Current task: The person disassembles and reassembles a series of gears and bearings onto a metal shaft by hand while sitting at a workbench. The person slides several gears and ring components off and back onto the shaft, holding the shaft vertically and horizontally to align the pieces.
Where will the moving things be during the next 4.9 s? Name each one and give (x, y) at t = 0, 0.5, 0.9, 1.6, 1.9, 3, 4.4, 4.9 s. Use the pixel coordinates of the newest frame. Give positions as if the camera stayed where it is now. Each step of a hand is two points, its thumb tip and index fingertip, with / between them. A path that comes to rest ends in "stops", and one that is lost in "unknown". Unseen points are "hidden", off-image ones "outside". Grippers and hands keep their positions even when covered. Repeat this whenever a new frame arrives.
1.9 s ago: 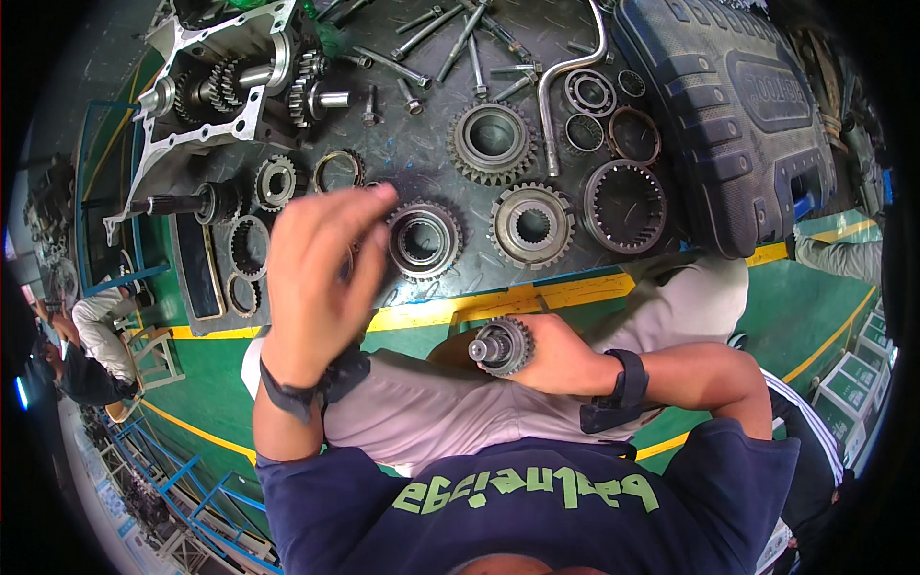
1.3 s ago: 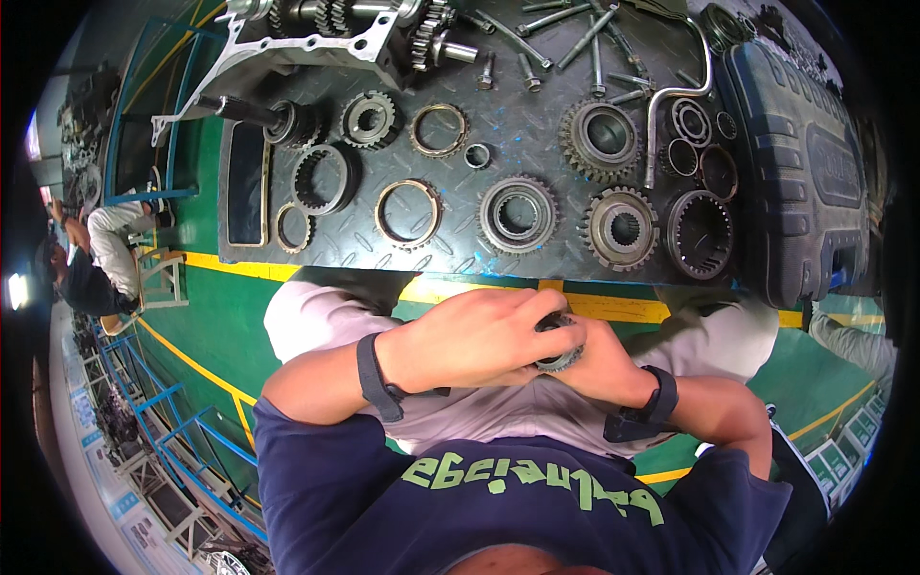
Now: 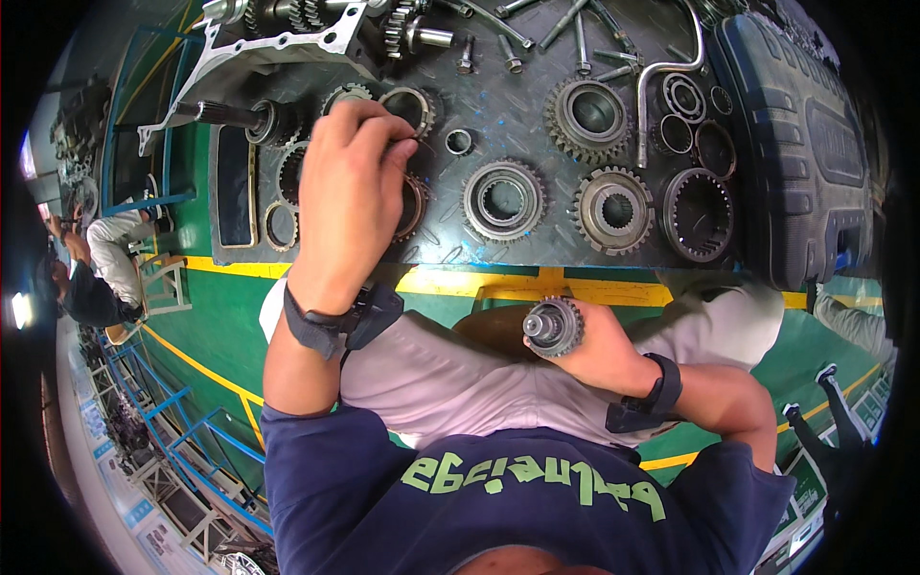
steel main shaft with gear: (551, 326) (552, 318) (552, 323) (573, 321) (567, 322) (562, 334) (560, 319) (560, 319)
brass synchronizer ring: (407, 112) (547, 307) (574, 319) (572, 324) (572, 322) (566, 333) (563, 316) (563, 316)
splined steel synchronizer hub: (346, 101) (346, 101) (346, 101) (346, 101) (346, 101) (344, 113) (567, 307) (572, 311)
left hand: (403, 147)/(402, 133) (522, 351)/(528, 332) (545, 357)/(556, 305) (557, 360)/(588, 289) (554, 360)/(583, 282) (371, 134)/(330, 98) (551, 360)/(568, 264) (559, 373)/(572, 269)
right hand: (524, 345)/(533, 322) (529, 337)/(532, 311) (533, 343)/(535, 318) (540, 343)/(540, 308) (537, 343)/(538, 310) (530, 361)/(541, 333) (536, 350)/(541, 303) (532, 350)/(541, 306)

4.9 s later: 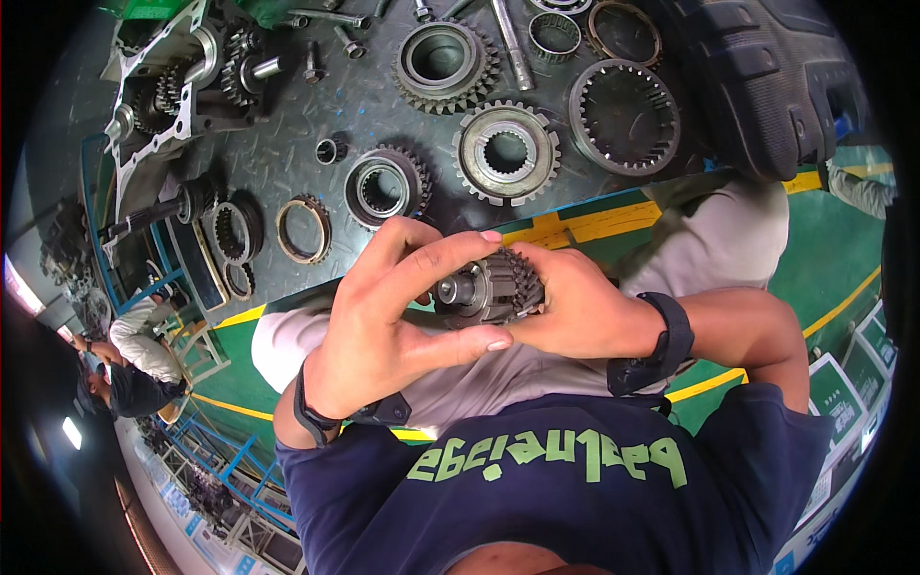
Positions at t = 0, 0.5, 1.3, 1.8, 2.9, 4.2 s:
steel main shaft with gear: (515, 285) (507, 286) (490, 269) (506, 269) (494, 272) (502, 279)
splined steel synchronizer hub: (482, 289) (466, 292) (478, 284) (476, 294) (460, 313) (461, 314)
left hand: (503, 353)/(482, 237) (483, 332)/(470, 242) (481, 320)/(481, 253) (498, 316)/(491, 241) (492, 325)/(498, 234) (481, 322)/(473, 250)
right hand: (488, 327)/(493, 276) (479, 338)/(476, 242) (471, 323)/(460, 239) (478, 317)/(478, 244) (471, 325)/(460, 218) (482, 319)/(468, 226)

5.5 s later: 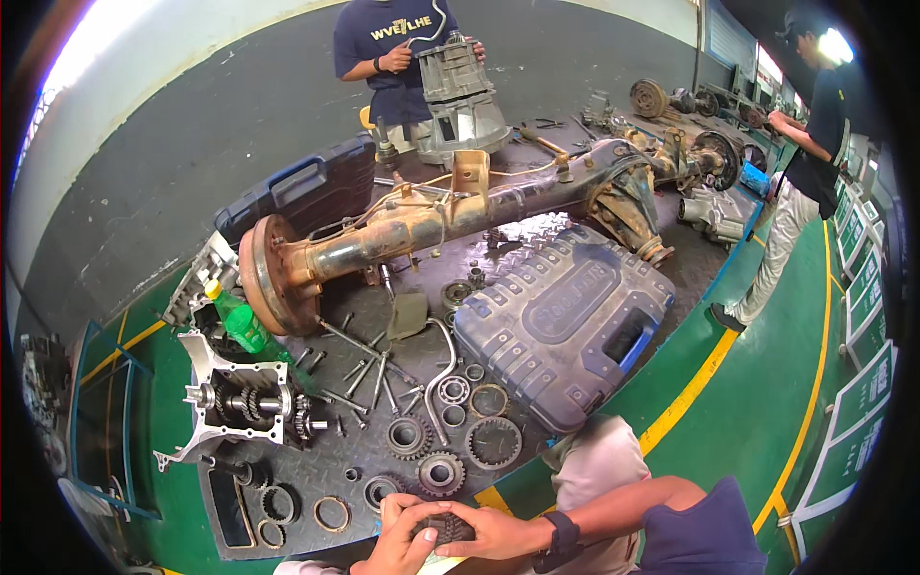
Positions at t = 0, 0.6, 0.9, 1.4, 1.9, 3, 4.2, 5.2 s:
steel main shaft with gear: (454, 530) (455, 526) (424, 517) (454, 523) (451, 524) (478, 524) (444, 540) (459, 537)
splined steel synchronizer hub: (436, 530) (433, 524) (441, 524) (454, 523) (451, 524) (479, 527) (447, 539) (463, 536)
internally toothed steel sleeve: hidden hidden hidden hidden hidden (280, 503) (430, 538) (428, 523)
left hand: (432, 528)/(440, 510) (434, 525)/(421, 488) (422, 542)/(419, 490) (428, 515)/(450, 510) (430, 523)/(446, 506) (284, 504)/(272, 486) (446, 568)/(428, 503) (435, 540)/(422, 493)
right hand: (440, 554)/(427, 509) (446, 540)/(430, 511) (429, 517)/(415, 527) (460, 515)/(446, 513) (451, 515)/(442, 507) (476, 518)/(468, 515) (456, 563)/(441, 519) (457, 569)/(441, 515)

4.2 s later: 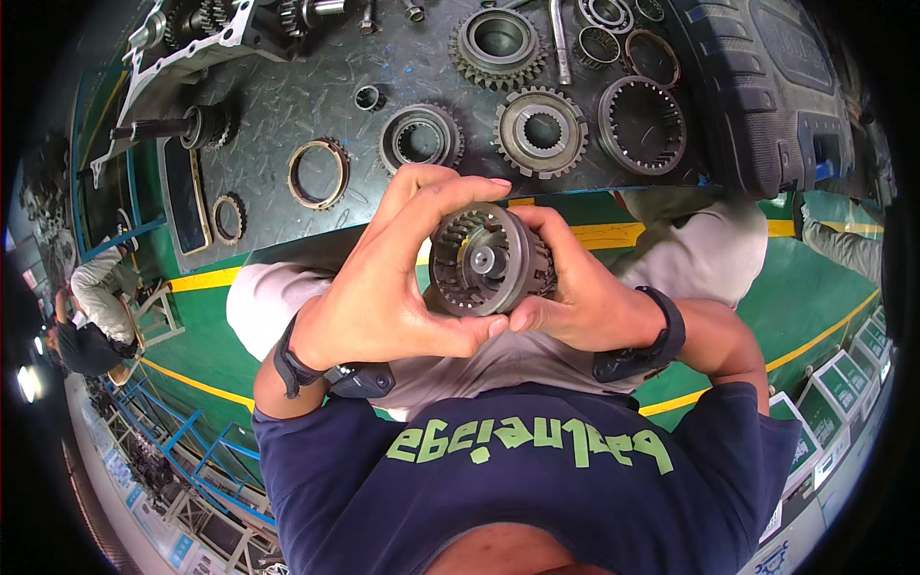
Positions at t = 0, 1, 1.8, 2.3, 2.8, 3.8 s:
steel main shaft with gear: (493, 262) (523, 270) (509, 266) (523, 262) (539, 255) (543, 265)
splined steel synchronizer hub: (499, 262) (530, 269) (512, 267) (521, 262) (534, 257) (540, 264)
internally toothed steel sleeve: (480, 260) (491, 232) (511, 264) (512, 258) (520, 257) (527, 264)
left hand: (483, 323)/(505, 188) (497, 279)/(496, 162) (516, 349)/(483, 163) (538, 340)/(502, 146) (551, 330)/(519, 169) (545, 326)/(545, 185)
right hand: (504, 323)/(496, 215) (503, 336)/(503, 211) (500, 347)/(503, 218) (498, 336)/(512, 208) (498, 330)/(528, 201) (493, 332)/(527, 204)

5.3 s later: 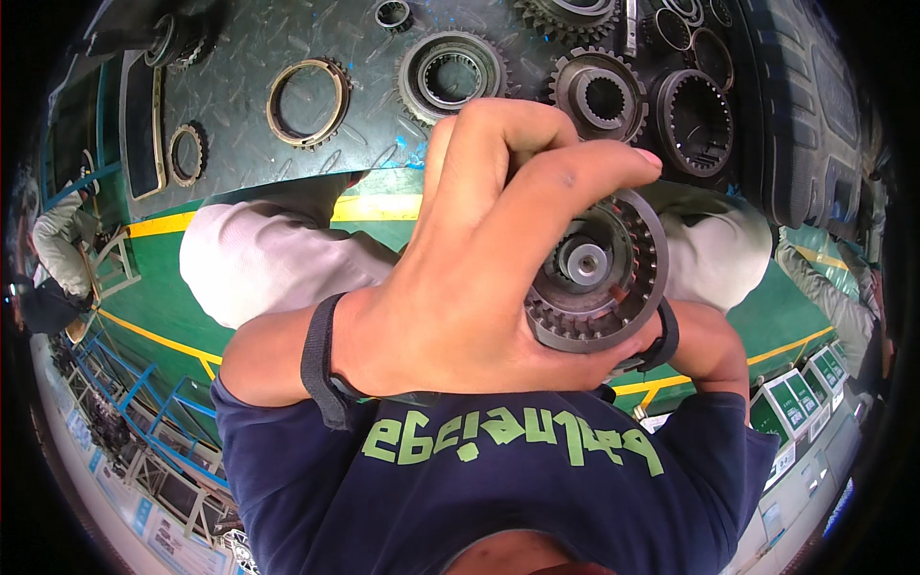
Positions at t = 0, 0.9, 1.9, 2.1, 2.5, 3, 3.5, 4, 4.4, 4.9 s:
steel main shaft with gear: (586, 264) (601, 275) (629, 258) (611, 265) (555, 247) (534, 253) (569, 255) (558, 237) (548, 227) (558, 236)
splined steel synchronizer hub: (584, 262) (591, 268) (619, 255) (604, 261) (555, 246) hidden hidden hidden hidden hidden
internally toothed steel sleeve: (592, 269) (599, 273) (617, 253) (604, 261) (555, 246) (545, 253) (571, 255) (559, 238) (551, 229) (560, 238)
brass synchronizer ring: (187, 154) (187, 154) (187, 154) (187, 154) (235, 149) (553, 255) (570, 252) (559, 235) (551, 227) (559, 237)
left hand: (588, 310)/(631, 151) (595, 325)/(622, 155) (533, 229)/(517, 57) (204, 129)/(175, 75) (259, 184)/(219, 111) (537, 305)/(589, 192) (545, 324)/(579, 159) (432, 166)/(447, 22) (442, 133)/(443, 3) (152, 43)/(110, 92)
right hand: (514, 316)/(583, 187) (512, 321)/(580, 191) (533, 293)/(598, 181) (529, 293)/(584, 195) (502, 295)/(542, 182) (493, 317)/(525, 185) (506, 313)/(555, 193) (511, 276)/(556, 192) (505, 273)/(545, 188) (513, 279)/(551, 202)

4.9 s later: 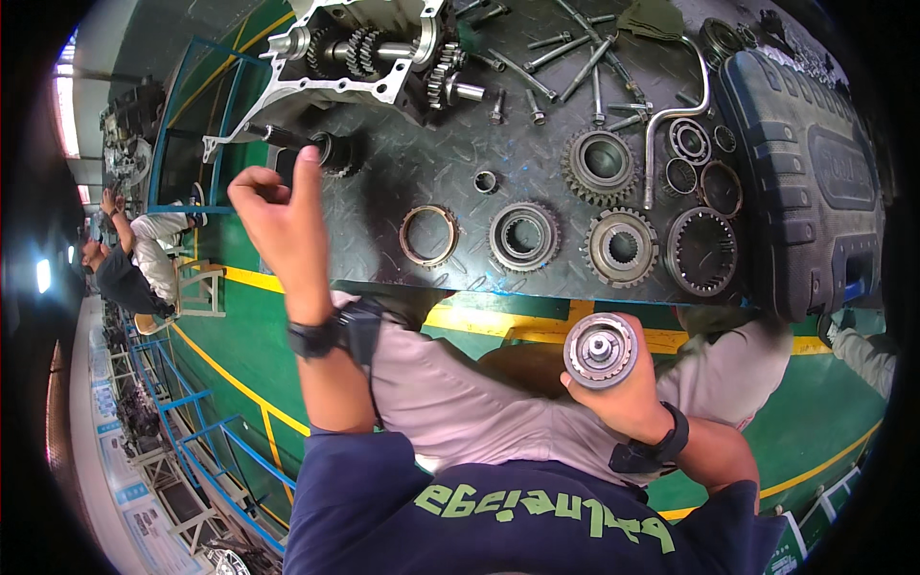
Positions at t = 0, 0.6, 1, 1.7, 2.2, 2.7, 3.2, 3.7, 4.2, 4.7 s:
splined input shaft with bearing: (308, 147) (319, 200) (426, 243) (441, 156) (441, 161) (363, 155) (368, 154) stops
small needle roller bearing: (486, 181) (486, 181) (486, 181) (486, 181) (486, 181) (486, 181) (486, 181) (483, 179) (573, 329) (582, 346)
left hand: (312, 152)/(271, 172) (354, 196)/(320, 159) (476, 269)/(440, 196) (488, 185)/(461, 129) (483, 193)/(458, 138) (358, 153)/(366, 127) (413, 166)/(373, 139) (476, 193)/(490, 156) (567, 347)/(581, 312) (573, 365)/(590, 329)

